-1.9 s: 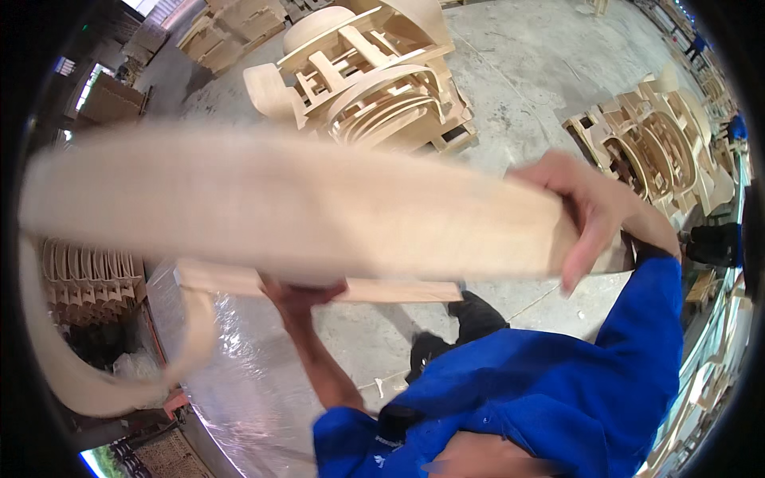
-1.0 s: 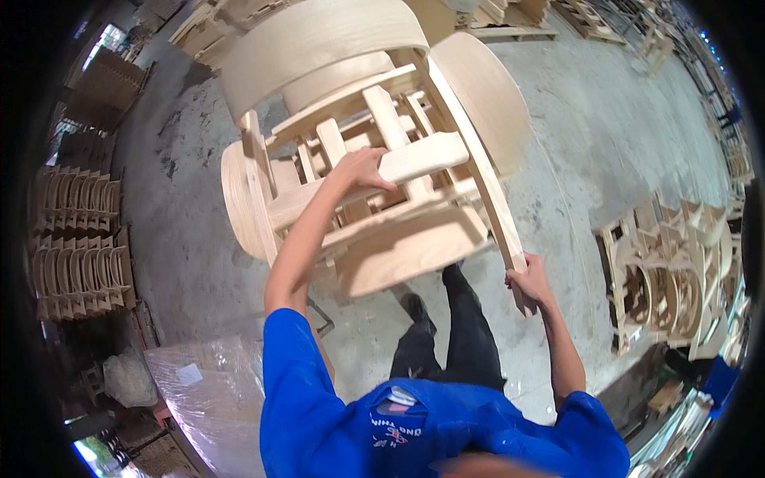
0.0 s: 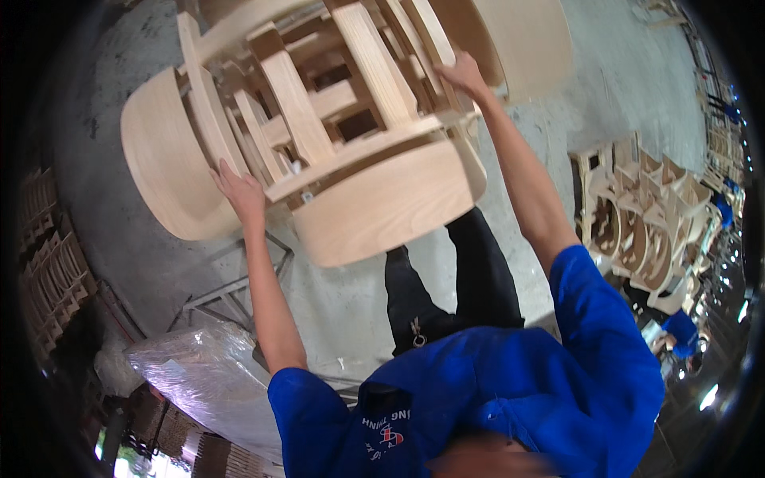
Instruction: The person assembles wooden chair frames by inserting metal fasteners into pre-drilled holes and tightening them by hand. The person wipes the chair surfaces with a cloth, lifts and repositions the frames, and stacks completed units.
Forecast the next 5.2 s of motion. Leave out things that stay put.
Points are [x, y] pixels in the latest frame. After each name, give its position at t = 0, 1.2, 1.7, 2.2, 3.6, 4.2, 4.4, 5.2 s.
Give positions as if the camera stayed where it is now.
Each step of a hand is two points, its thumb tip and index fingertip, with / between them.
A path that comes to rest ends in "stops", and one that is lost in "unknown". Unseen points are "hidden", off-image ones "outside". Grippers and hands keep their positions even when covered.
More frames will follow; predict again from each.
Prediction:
left hand: [247, 172]/[221, 157] [442, 59]/[415, 45] unknown
right hand: [434, 67]/[442, 62] [570, 78]/[567, 81] unknown

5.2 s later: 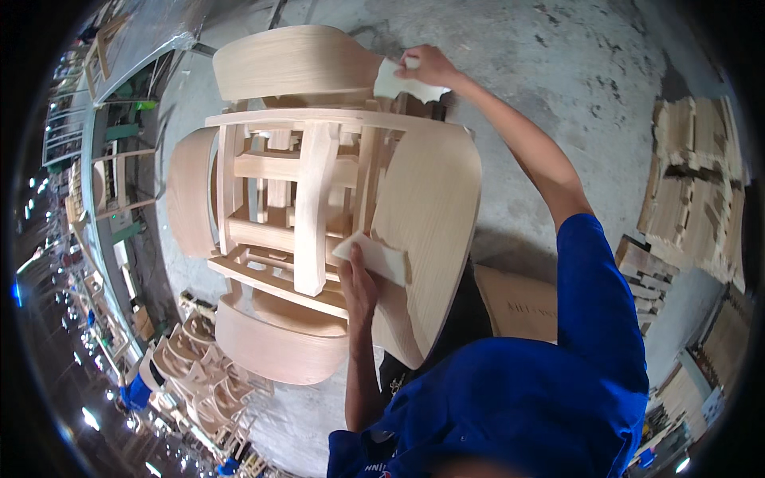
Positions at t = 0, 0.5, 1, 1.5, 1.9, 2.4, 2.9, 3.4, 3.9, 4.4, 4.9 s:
white foam sheet: [377, 257] [375, 275] [359, 283] [307, 293] hidden hidden hidden hidden hidden hidden hidden
bunch of white foam pieces: [404, 81] [395, 103] [382, 158] [328, 256] [365, 258] [303, 313] [236, 384] [208, 368] [217, 263] [194, 262] [132, 192]
small white foam piece: hidden hidden hidden hidden hidden hidden hidden [199, 292] [231, 241] [216, 251] hidden
left hand: [350, 246]/[367, 239] [351, 256]/[368, 260] [323, 285]/[341, 268] [307, 307]/[326, 288] [371, 289]/[391, 304] [315, 326]/[318, 316] [238, 391]/[231, 378] [206, 370]/[202, 364] [221, 266]/[217, 250] [195, 267]/[199, 256] [129, 189]/[133, 177]
right hand: [394, 75]/[403, 66] [380, 109]/[382, 99] [340, 178]/[339, 162] [314, 281]/[316, 267] [360, 275]/[357, 267] [285, 324]/[299, 310] [235, 382]/[233, 375] [195, 297]/[199, 283] [226, 238]/[230, 231] [218, 246]/[223, 239] [133, 190]/[139, 188]

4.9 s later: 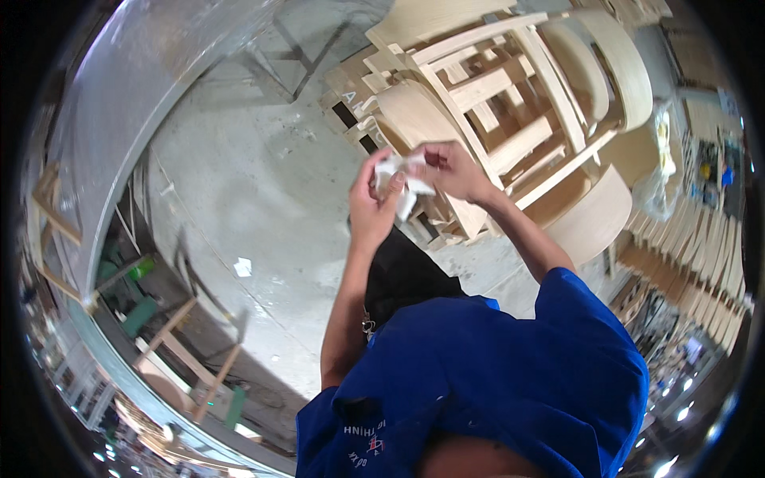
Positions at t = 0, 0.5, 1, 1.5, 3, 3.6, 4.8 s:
bunch of white foam pieces: [400, 182] [419, 87] [424, 77] hidden hidden hidden hidden
wooden chair back frame with curved backrest: [185, 362] [185, 362] [185, 362] [185, 362] [201, 353] [141, 356] [125, 102]
left hand: [402, 173]/[390, 153] [408, 76]/[403, 65] [408, 69]/[405, 57] [271, 150]/[270, 148] [209, 415]/[210, 409] [139, 455]/[133, 439] [41, 252]/[43, 254]
right hand: [410, 170]/[408, 168] [427, 82]/[433, 87] [430, 75]/[431, 80] [389, 65]/[394, 65] [149, 356]/[146, 351] [60, 313]/[73, 319] [110, 88]/[120, 79]

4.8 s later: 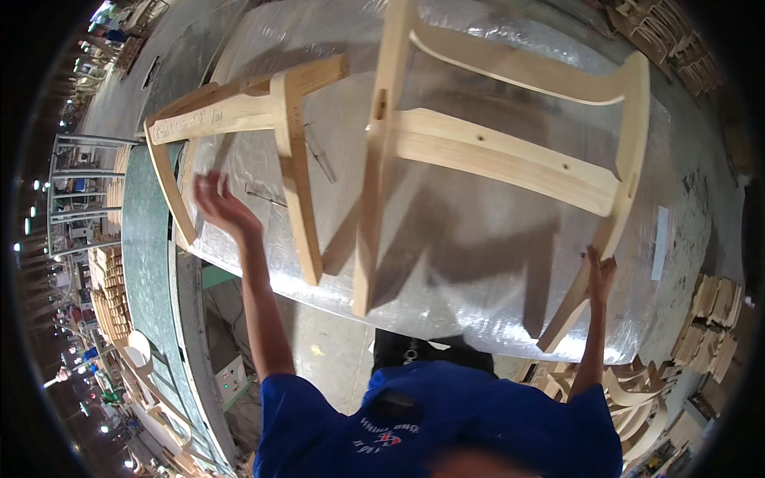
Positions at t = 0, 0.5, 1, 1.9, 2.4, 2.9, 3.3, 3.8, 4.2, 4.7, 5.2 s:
wooden chair back frame with curved backrest: [502, 155] [509, 159] [540, 182] [488, 165] stops
wooden chair front leg and seat frame: [233, 117] [235, 54] outside [505, 76] [464, 51] [493, 57] [525, 63] stops
thin L-shaped hex key: [319, 152] [319, 152] [319, 152] [319, 152] [319, 152] [311, 145] [413, 206] [622, 179] [604, 136] [617, 158] [611, 157]
hex key with thick metal shank: [268, 198] [268, 198] hidden hidden [276, 203] [307, 158] [411, 212] [667, 245] [675, 223] [658, 204] [659, 204]
left hand: [206, 182]/[197, 171] [110, 93]/[119, 59] unknown
right hand: [589, 248]/[594, 247] [576, 193]/[602, 167] [729, 175]/[739, 179] [668, 160]/[666, 153] [673, 159]/[672, 153] [683, 166]/[689, 167] [592, 221]/[611, 210] [672, 250]/[679, 242] [685, 229]/[692, 225] [657, 198]/[661, 200] [655, 196]/[661, 198]

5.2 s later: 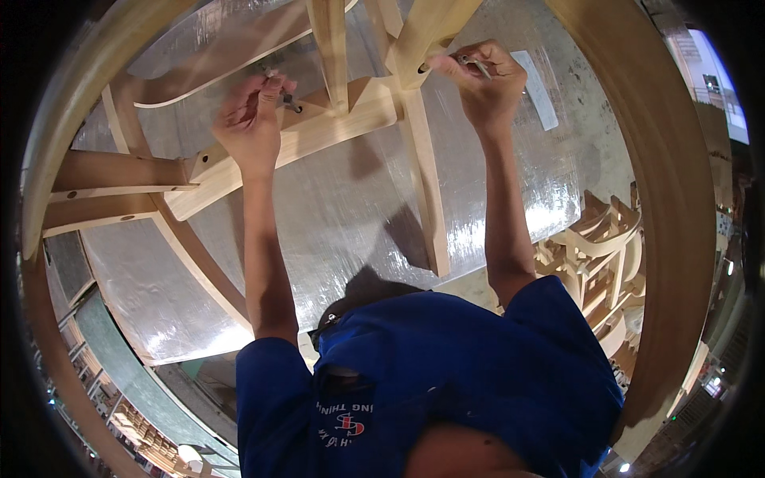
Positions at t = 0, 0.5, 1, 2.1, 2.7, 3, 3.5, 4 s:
thin L-shaped hex key: [282, 92] [278, 91] [287, 92] [280, 88] [290, 88] [287, 88] [290, 85] [298, 83]
left hand: [275, 81]/[272, 69] [283, 83]/[281, 75] [281, 81]/[279, 78] [280, 79]/[288, 77] [287, 77]/[291, 75] [286, 76]/[289, 73] [304, 90]/[297, 84] [314, 83]/[295, 68]
right hand: [435, 61]/[450, 55] [424, 74]/[448, 57] [455, 82]/[461, 59] [434, 75]/[448, 62] [440, 67]/[457, 64] [444, 66]/[461, 64] [449, 72]/[459, 55] [464, 65]/[471, 49]

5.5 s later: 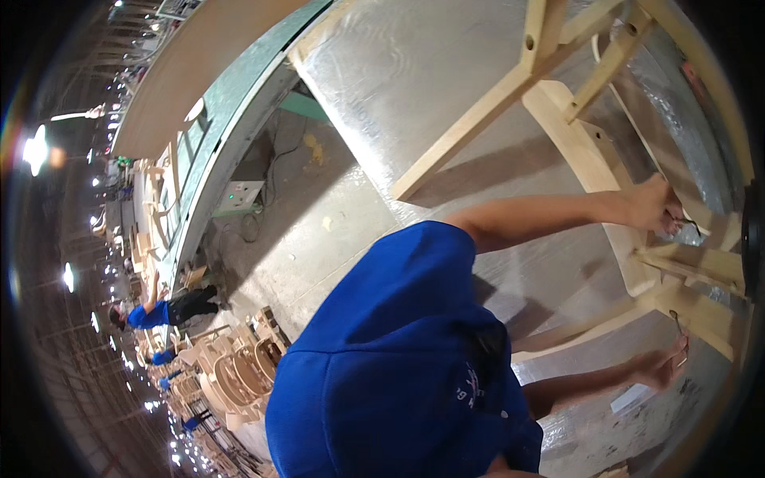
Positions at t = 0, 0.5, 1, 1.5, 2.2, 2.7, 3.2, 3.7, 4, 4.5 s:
thin L-shaped hex key: [681, 222] [683, 219] [676, 228] [669, 238] [676, 232] [646, 128] [635, 124] [637, 128] [634, 139] [678, 128]
hex key with thick metal shank: [680, 332] [678, 281] [491, 7] [527, 27] [529, 30] [532, 27] [531, 31] [529, 27] [538, 33] [536, 31]
left hand: [669, 235]/[675, 222] [668, 239]/[670, 210] [506, 13]/[501, 4] [534, 32]/[525, 25] [529, 28]/[530, 11] [533, 29]/[535, 14] [536, 42]/[534, 21] [540, 33]/[543, 22] [540, 35]/[550, 32] [534, 34]/[540, 30]
right hand: [686, 344]/[686, 340] [676, 272]/[691, 270] [676, 213]/[678, 223] [683, 235]/[687, 231] [692, 246]/[695, 235] [653, 125]/[652, 123] [632, 115]/[643, 131] [625, 110]/[634, 134] [632, 123]/[634, 148] [676, 106]/[670, 138]

